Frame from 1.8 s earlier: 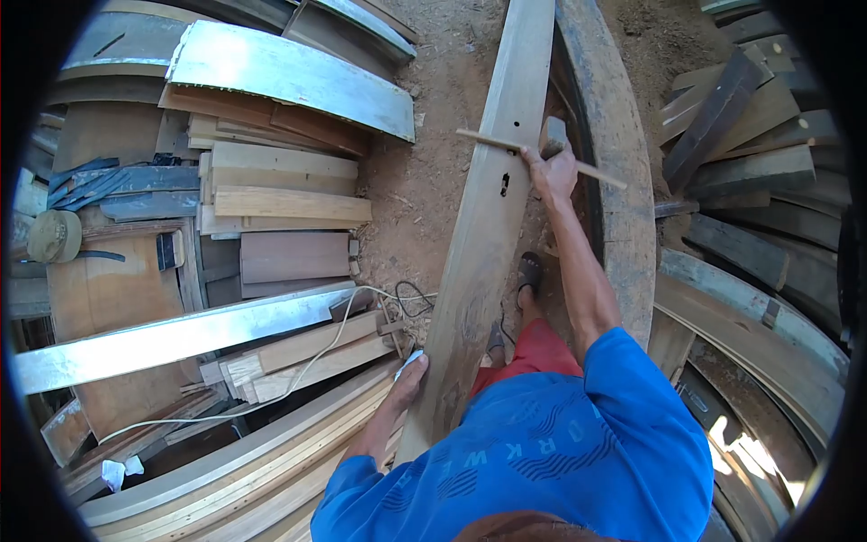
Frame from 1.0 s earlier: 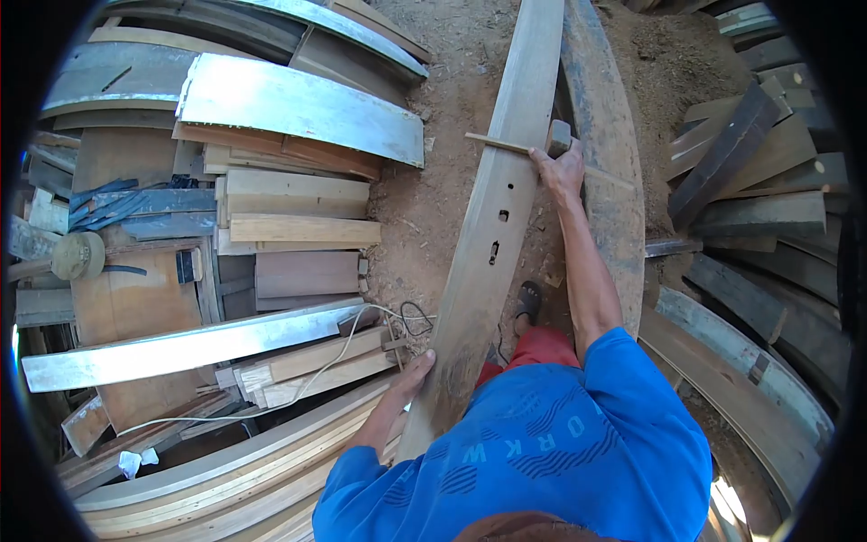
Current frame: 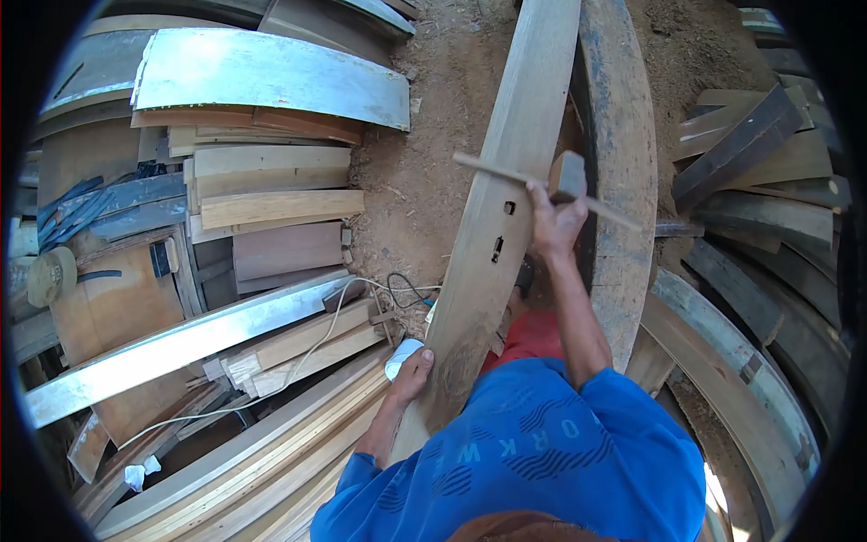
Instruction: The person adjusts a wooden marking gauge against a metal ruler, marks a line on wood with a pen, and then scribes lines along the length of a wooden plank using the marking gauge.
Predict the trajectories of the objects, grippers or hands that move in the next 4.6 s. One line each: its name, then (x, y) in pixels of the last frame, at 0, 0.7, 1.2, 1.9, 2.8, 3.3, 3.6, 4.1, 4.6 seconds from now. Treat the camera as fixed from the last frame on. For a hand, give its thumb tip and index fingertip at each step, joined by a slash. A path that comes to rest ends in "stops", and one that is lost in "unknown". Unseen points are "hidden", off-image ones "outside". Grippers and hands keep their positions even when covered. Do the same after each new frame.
wooden marking gauge: (568, 183) (519, 285) (550, 215) (577, 103) (556, 45) outside (570, 6) outside outside
long wooden plank with holes: (512, 187) (483, 228) (488, 219) (504, 161) (489, 106) (499, 82) (505, 77) (505, 73) (512, 65)
left hand: (431, 351)/(434, 348) (418, 343)/(434, 337) (423, 343)/(436, 340) (434, 300)/(449, 308) (407, 232)/(424, 251) (398, 218)/(420, 243) (426, 182)/(440, 209) stops
right hand: (536, 183)/(569, 161) (486, 283)/(523, 261) (519, 219)/(555, 194) (548, 110)/(581, 98) (524, 43)/(558, 43) outside (548, 4)/(578, 1) outside outside

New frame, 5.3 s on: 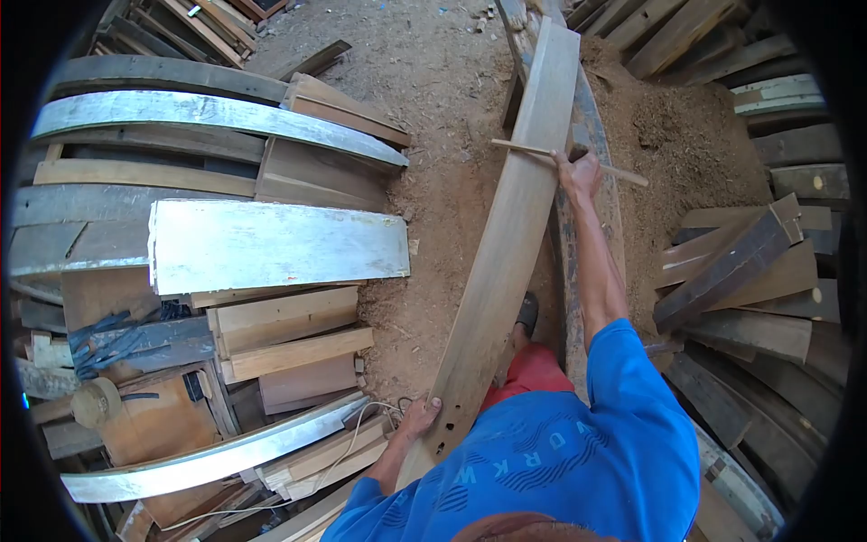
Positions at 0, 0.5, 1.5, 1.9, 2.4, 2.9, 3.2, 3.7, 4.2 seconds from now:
wooden marking gauge: (578, 153) (588, 156) (620, 139) (628, 147) (631, 155) (630, 151) (647, 101) (625, 94) (637, 71)
long wooden plank with holes: (507, 251) (508, 231) (563, 198) (566, 197) (574, 190) (579, 173) (584, 160) (583, 130) (587, 121)
left hand: (441, 399)/(437, 397) (436, 367)/(439, 368) (485, 274)/(483, 292) (489, 270)/(482, 287) (495, 262)/(490, 273) (520, 242)/(504, 239) (536, 220)/(515, 213) (580, 185)/(554, 136) (577, 181)/(560, 135)
right hand: (552, 153)/(582, 147) (564, 161)/(581, 163) (605, 142)/(627, 125) (612, 156)/(634, 134) (609, 162)/(635, 139) (607, 154)/(636, 136) (627, 102)/(661, 90) (608, 97)/(642, 82) (617, 72)/(649, 61)

